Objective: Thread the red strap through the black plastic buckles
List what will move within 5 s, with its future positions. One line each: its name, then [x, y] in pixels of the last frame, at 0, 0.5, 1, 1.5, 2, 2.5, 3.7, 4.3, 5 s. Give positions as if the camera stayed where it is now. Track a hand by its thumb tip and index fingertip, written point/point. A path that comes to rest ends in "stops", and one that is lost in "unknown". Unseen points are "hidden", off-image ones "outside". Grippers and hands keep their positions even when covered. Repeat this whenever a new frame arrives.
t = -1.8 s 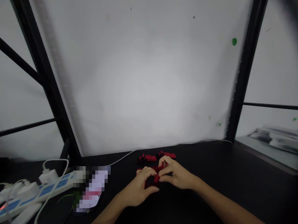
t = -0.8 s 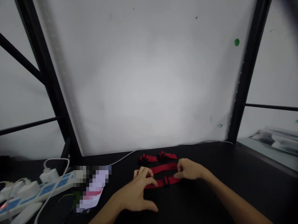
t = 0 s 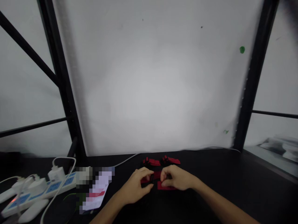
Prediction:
red strap: [159, 185] [158, 178] [154, 178] [158, 181] [157, 180] [157, 175] [160, 185] [158, 172] [152, 174]
black plastic buckle: hidden hidden hidden [163, 186] [160, 178] hidden hidden hidden [153, 173]
left hand: [151, 185]/[157, 176] [156, 180]/[158, 175] [152, 173]/[151, 181] [157, 177]/[155, 175] [158, 179]/[157, 173] [156, 181]/[158, 172] [159, 178]/[165, 176] [157, 176]/[156, 169] [155, 178]/[157, 167]
right hand: [163, 185]/[161, 183] [159, 177]/[158, 173] [155, 191]/[153, 182] [165, 199]/[160, 182] [157, 192]/[157, 177] [159, 177]/[162, 179] [161, 175]/[160, 182] [163, 172]/[159, 177] [161, 170]/[163, 175]

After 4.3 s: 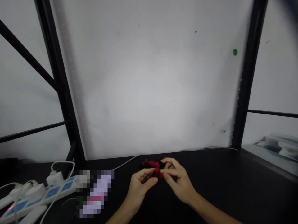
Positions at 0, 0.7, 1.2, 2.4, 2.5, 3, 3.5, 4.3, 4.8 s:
red strap: [157, 174] [151, 176] [149, 158] hidden hidden hidden hidden hidden hidden
red strap: hidden hidden hidden [155, 176] [155, 178] [158, 182] [158, 177] [159, 182] [164, 190]
black plastic buckle: hidden [152, 175] [147, 158] hidden hidden hidden hidden hidden hidden
left hand: [157, 178]/[156, 171] [154, 180]/[156, 169] [143, 162]/[146, 157] [148, 178]/[149, 175] [149, 184]/[150, 177] [159, 187]/[164, 179] [157, 184]/[159, 178] [166, 193]/[163, 182] [166, 202]/[164, 188]
right hand: [162, 173]/[159, 179] [160, 172]/[163, 176] [154, 158]/[153, 157] [168, 170]/[169, 172] [166, 173]/[167, 175] [182, 202]/[181, 187] [168, 179]/[168, 177] [163, 171]/[164, 172] [171, 194]/[169, 193]

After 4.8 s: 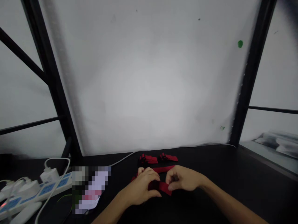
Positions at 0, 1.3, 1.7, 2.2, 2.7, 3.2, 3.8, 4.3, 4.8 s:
red strap: [161, 186] [155, 184] [161, 181] [150, 179] [151, 177] [154, 175] [152, 178] [153, 174] [152, 169]
black plastic buckle: [156, 185] [160, 184] [173, 176] hidden hidden hidden [159, 183] [156, 171] hidden
left hand: [162, 199]/[161, 184] [157, 197]/[157, 178] [145, 218]/[147, 200] [144, 186]/[146, 176] [152, 185]/[156, 175] [153, 172]/[150, 181] [151, 166]/[149, 174] [156, 172]/[155, 171] [154, 175]/[155, 164]
right hand: [168, 190]/[166, 189] [171, 178]/[178, 180] [178, 168]/[179, 167] [153, 195]/[152, 187] [157, 178]/[157, 176] [156, 179]/[151, 170] [157, 198]/[154, 179] [155, 182]/[155, 169] [155, 171]/[160, 173]

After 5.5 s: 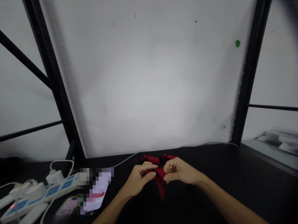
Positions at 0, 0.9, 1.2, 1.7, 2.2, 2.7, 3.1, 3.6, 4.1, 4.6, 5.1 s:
red strap: [159, 179] [155, 175] [155, 164] [155, 168] [166, 151] [173, 156] hidden hidden hidden hidden hidden
red strap: hidden hidden hidden hidden hidden hidden [160, 173] [157, 182] [155, 176] [154, 174] [158, 178]
black plastic buckle: hidden hidden hidden [153, 168] [165, 151] hidden hidden hidden hidden hidden hidden
left hand: [156, 173]/[159, 170] [156, 164]/[160, 171] [157, 170]/[155, 164] [156, 175]/[157, 164] [161, 156]/[164, 152] [159, 173]/[159, 171] [152, 179]/[152, 177] [151, 186]/[150, 177] [157, 181]/[160, 174] [153, 179]/[156, 174] [161, 188]/[162, 173]
right hand: [164, 179]/[165, 176] [160, 169]/[159, 176] [160, 165]/[157, 166] [160, 167]/[164, 173] [169, 150]/[170, 151] [173, 158]/[173, 157] [171, 173]/[169, 168] [163, 180]/[163, 174] [184, 183]/[193, 183] [163, 162]/[163, 165] [160, 170]/[161, 172]

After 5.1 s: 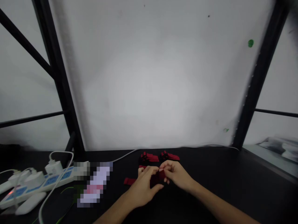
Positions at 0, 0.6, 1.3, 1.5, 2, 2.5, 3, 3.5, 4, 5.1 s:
red strap: [157, 177] [160, 185] [157, 181] [157, 182] [158, 179] [158, 183] [153, 183] [157, 178] [155, 175] [155, 173]
black plastic buckle: hidden hidden hidden hidden [160, 179] [166, 181] hidden hidden hidden [157, 172]
left hand: [160, 186]/[161, 172] [155, 193]/[161, 181] [159, 190]/[161, 180] [161, 190]/[164, 181] [158, 185]/[161, 175] [145, 197]/[147, 179] [142, 195]/[144, 180] [151, 186]/[152, 173] [153, 173]/[151, 180] [154, 171]/[154, 169]
right hand: [159, 169]/[160, 170] [169, 189]/[168, 186] [158, 179]/[161, 177] [157, 177]/[162, 171] [166, 176]/[173, 180] [178, 178]/[184, 177] [156, 190]/[153, 176] [158, 178]/[157, 177] [157, 175]/[153, 172] [155, 183]/[155, 168]

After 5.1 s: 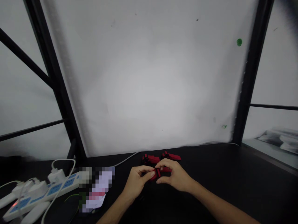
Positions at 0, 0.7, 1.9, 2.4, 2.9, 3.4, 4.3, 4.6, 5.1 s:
red strap: [156, 174] [155, 176] [159, 181] [153, 163] [154, 172] [150, 157] hidden hidden hidden
red strap: [156, 170] [156, 170] [156, 170] [156, 170] [156, 170] [156, 170] [161, 171] [160, 177] [149, 181]
black plastic buckle: [158, 172] hidden hidden hidden [153, 172] [148, 157] hidden hidden hidden
left hand: [156, 172]/[156, 170] [154, 176]/[153, 165] [155, 175]/[159, 175] [152, 170]/[151, 162] [154, 177]/[156, 166] [144, 162]/[146, 152] [156, 175]/[161, 172] [165, 182]/[165, 173] [161, 179]/[162, 178]
right hand: [156, 184]/[156, 169] [156, 178]/[159, 173] [158, 173]/[164, 174] [159, 168]/[156, 167] [156, 170]/[162, 177] [154, 154]/[154, 155] [168, 172]/[165, 175] [171, 183]/[165, 178] [194, 201]/[191, 190]

